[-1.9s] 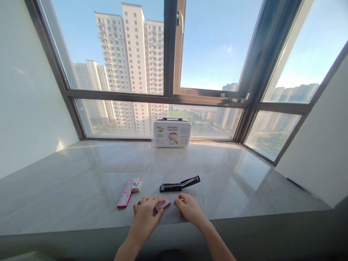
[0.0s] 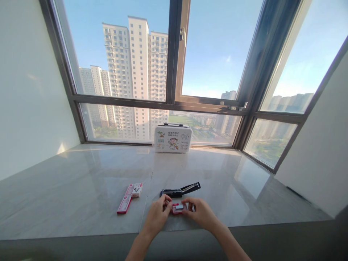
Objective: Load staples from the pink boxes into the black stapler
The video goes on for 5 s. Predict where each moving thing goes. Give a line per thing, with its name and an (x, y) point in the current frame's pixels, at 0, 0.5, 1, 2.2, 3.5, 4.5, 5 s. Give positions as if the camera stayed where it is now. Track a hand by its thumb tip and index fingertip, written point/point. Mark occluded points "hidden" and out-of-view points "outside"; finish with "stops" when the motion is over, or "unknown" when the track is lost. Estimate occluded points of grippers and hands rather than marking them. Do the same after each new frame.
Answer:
black stapler: (180, 191) (175, 190) (174, 191) (185, 194) (178, 201) stops
pink staple box: (178, 209) (169, 207) stops
pink staple box: (123, 205) (123, 205) (123, 205) (123, 205) (127, 208) (172, 210) (172, 210)
pink staple box: (129, 190) (129, 190) (129, 190) (129, 190) (129, 190) (128, 191) (147, 212)
silver strip of staples: (179, 207) (169, 190) hidden hidden hidden hidden hidden
left hand: (171, 201)/(172, 202) (167, 196)/(165, 192) (167, 195)/(165, 193) (163, 206)/(173, 194) (123, 217)/(128, 209) (131, 192)/(134, 188) (148, 217)/(146, 211)
right hand: (183, 211)/(182, 204) (170, 191)/(170, 190) (169, 193)/(171, 192) (183, 195)/(187, 192) (180, 202)/(181, 198) (179, 203)/(178, 202) (179, 203)/(179, 202)

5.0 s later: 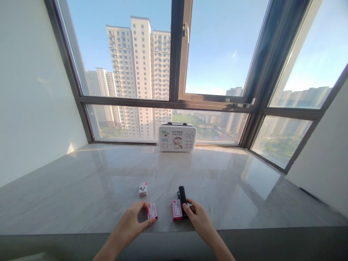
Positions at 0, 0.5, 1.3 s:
pink staple box: (152, 212) (177, 205) (175, 205)
small white printed box: (143, 189) (143, 189) (166, 191)
left hand: (154, 217)/(151, 211) (183, 221)/(180, 200) (168, 188)/(163, 199)
right hand: (185, 204)/(184, 202) (184, 203)/(183, 203) (178, 221)/(179, 205)

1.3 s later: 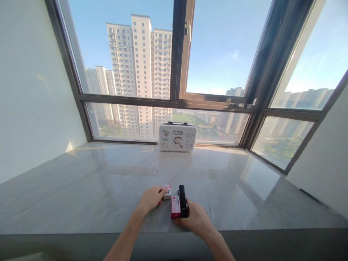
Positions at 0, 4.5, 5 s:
black stapler: (183, 201) (227, 197) (227, 197)
pink staple box: (176, 217) (222, 209) (222, 209)
pink staple box: (176, 214) (222, 206) (222, 206)
pink staple box: (176, 205) (222, 201) (222, 201)
small white printed box: (167, 191) (178, 186) (178, 186)
left hand: (168, 188)/(164, 199) (177, 197)/(176, 186) (177, 199)/(177, 187)

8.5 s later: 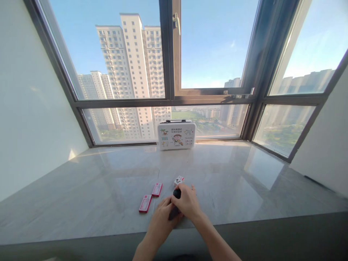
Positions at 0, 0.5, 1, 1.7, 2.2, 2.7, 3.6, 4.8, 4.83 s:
black stapler: (176, 203) (193, 194) (192, 196) (192, 196) (192, 196) (192, 196) (188, 195) stops
pink staple box: (180, 204) (183, 207) (189, 208) (180, 209) (178, 209) (186, 209) (186, 209) (157, 204) (157, 205)
left hand: (181, 215)/(183, 201) (178, 214)/(178, 204) (178, 216)/(178, 207) (177, 216)/(179, 206) (178, 216)/(178, 205) (169, 206)/(168, 211) (180, 206)/(179, 201) (159, 203)/(158, 188) (160, 203)/(159, 187)
right hand: (174, 194)/(176, 191) (211, 191)/(208, 198) (199, 201)/(200, 207) (181, 196)/(181, 199) (176, 202)/(175, 202) (198, 203)/(202, 211) (193, 189)/(194, 189) (188, 198)/(191, 194) (188, 198)/(191, 195)

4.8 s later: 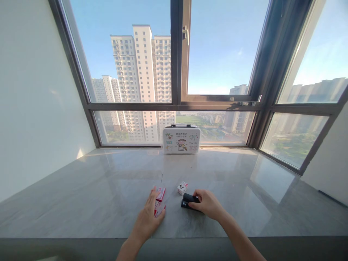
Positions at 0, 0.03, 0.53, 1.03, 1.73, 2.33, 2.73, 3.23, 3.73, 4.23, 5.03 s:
black stapler: (191, 202) (191, 202) (206, 207) (183, 205) (149, 201) (148, 201) (148, 201) (151, 203) stops
pink staple box: (159, 209) (160, 210) hidden hidden hidden hidden hidden (143, 209) stops
pink staple box: (160, 194) (161, 194) (174, 185) (159, 193) (142, 191) stops
small white printed box: (183, 188) (183, 188) (183, 186) (165, 194) (148, 192) stops
left hand: (162, 207)/(161, 192) (163, 207)/(162, 191) (180, 198)/(181, 184) (163, 205)/(166, 196) (145, 202)/(148, 194) (144, 202)/(148, 194) (143, 201)/(147, 194) (163, 208)/(167, 199) (192, 207)/(189, 192) (192, 207)/(189, 193) unknown
right hand: (191, 204)/(195, 201) (192, 204)/(195, 201) (203, 204)/(204, 210) unknown

